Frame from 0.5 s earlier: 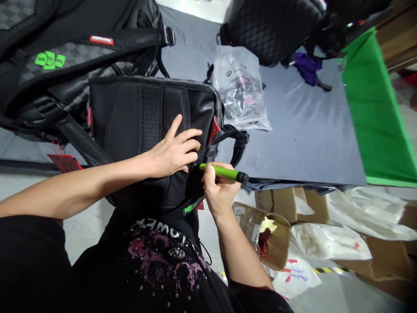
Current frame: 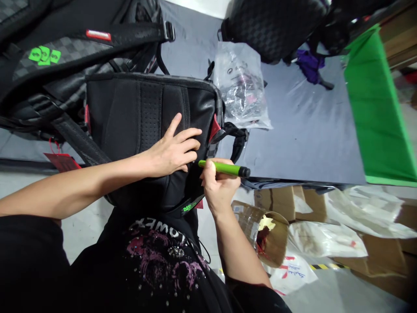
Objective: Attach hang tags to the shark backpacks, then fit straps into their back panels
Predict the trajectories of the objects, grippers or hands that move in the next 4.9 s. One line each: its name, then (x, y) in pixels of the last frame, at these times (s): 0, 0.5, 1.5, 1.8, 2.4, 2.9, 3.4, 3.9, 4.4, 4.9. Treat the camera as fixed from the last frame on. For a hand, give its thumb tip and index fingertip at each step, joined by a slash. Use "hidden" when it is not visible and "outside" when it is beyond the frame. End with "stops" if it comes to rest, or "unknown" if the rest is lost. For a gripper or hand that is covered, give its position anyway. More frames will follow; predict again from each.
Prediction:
black checkered shark backpack: (153, 141) (152, 139) (153, 159) (159, 173) (191, 219) (189, 189) (184, 189) (179, 176) (177, 175) (176, 171)
green pen-shaped tool: (223, 168) (225, 166) (222, 166) (237, 181) (249, 227) (203, 204) (227, 200) (215, 169) (224, 172) (224, 169)
left hand: (189, 164)/(191, 162) (189, 163)/(192, 162) (187, 163)/(190, 155) (192, 167)/(189, 155) (180, 192)/(188, 178) (190, 141)/(207, 111) (184, 155)/(227, 113) (191, 145)/(219, 108) (201, 143)/(249, 111) (200, 144)/(246, 103)
right hand: (208, 160)/(207, 163) (208, 160)/(207, 164) (208, 161)/(206, 161) (222, 174)/(218, 168) (215, 203)/(238, 212) (189, 189)/(194, 187) (210, 191)/(224, 176) (209, 170)/(203, 164) (213, 170)/(206, 163) (214, 169)/(205, 163)

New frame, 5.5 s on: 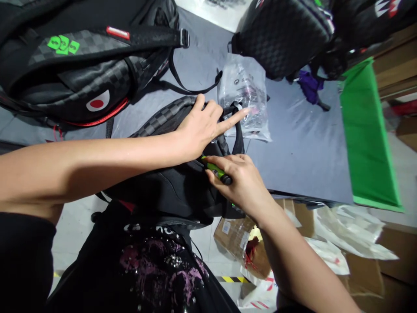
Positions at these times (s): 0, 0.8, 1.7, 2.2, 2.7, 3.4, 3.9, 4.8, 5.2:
left hand: (206, 141)/(246, 110) (216, 145)/(243, 111) (208, 142)/(240, 111) (207, 136)/(238, 112) (205, 138)/(238, 112) (205, 142)/(237, 112) (207, 144)/(238, 112) (206, 143)/(236, 112) (204, 147)/(240, 111)
right hand: (210, 170)/(204, 162) (208, 168)/(201, 161) (207, 168)/(200, 159) (207, 161)/(203, 159) (211, 159)/(204, 161) (209, 167)/(203, 156) stops

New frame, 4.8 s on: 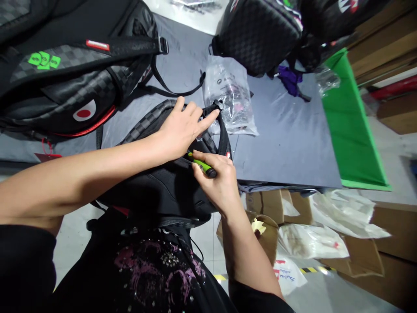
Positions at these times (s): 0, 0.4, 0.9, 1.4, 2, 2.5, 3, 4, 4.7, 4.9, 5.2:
black checkered shark backpack: (163, 170) (165, 172) (167, 186) (176, 191) (161, 186) (151, 188) (147, 186) (150, 179) (147, 185) (148, 184) (150, 179)
green pen-shaped tool: (203, 165) (205, 167) (183, 167) (180, 170) (134, 179) (122, 179) (127, 179) (122, 175) (118, 176) stops
left hand: (193, 143)/(217, 111) (191, 147)/(219, 110) (158, 154)/(191, 105) (140, 148)/(178, 111) (93, 169)/(101, 113) (95, 163)/(106, 115) (100, 162)/(109, 113) (104, 158)/(112, 111) (99, 159)/(111, 113) stops
right hand: (195, 164)/(190, 156) (197, 165)/(192, 157) (175, 167)/(172, 156) (171, 171)/(166, 162) (126, 181)/(120, 172) (110, 183)/(105, 175) (119, 182)/(109, 173) (118, 180)/(103, 174) (114, 180)/(102, 173) (116, 180)/(103, 173) (110, 181)/(96, 176)

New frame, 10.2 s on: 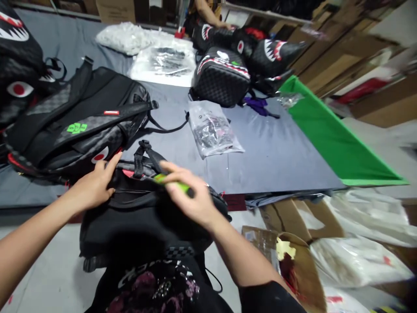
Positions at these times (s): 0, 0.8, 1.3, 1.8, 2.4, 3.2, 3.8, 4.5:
black checkered shark backpack: (147, 217) (155, 210) (156, 213) (154, 215) (138, 240) (149, 223) (137, 227) (141, 224)
green pen-shaped tool: (175, 183) (242, 154) (243, 158) (242, 160) (195, 214) hidden hidden hidden
black and pink card tag: hidden hidden hidden (215, 155) (155, 206) (128, 202) hidden hidden
left hand: (112, 187)/(118, 153) (114, 185)/(116, 154) (113, 185)/(117, 153) (118, 187)/(118, 154) (148, 215)/(151, 199) (111, 213)/(93, 196) (117, 212)/(100, 193) (117, 213)/(103, 195)
right hand: (171, 181)/(162, 175) (228, 145)/(227, 146) (224, 151)/(221, 150) (229, 154)/(225, 154) (173, 206)/(170, 209) (136, 199)/(132, 199) (123, 197)/(117, 197) (115, 196)/(118, 201)

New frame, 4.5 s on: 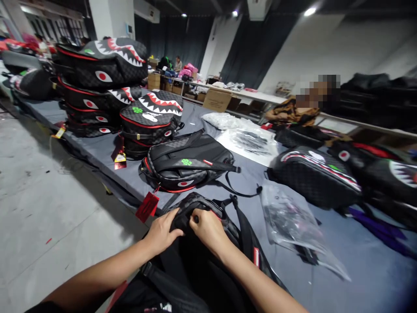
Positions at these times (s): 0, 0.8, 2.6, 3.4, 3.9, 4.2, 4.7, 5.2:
black checkered shark backpack: (199, 256) (214, 268) hidden (351, 160) stops
green pen-shaped tool: hidden (283, 271) hidden hidden hidden outside hidden hidden
black checkered shark backpack: (188, 162) (188, 162) (197, 161) (198, 158) (208, 189) (252, 251) (241, 250) (218, 247)
left hand: (181, 231)/(181, 209) (187, 229)/(184, 217) (205, 180)/(209, 160) (203, 182)/(206, 159) (249, 201)/(237, 183) (235, 210)/(236, 195) (195, 256)/(193, 235) (246, 232)/(247, 216)
right hand: (193, 217)/(190, 221) (245, 255)/(237, 255) unknown

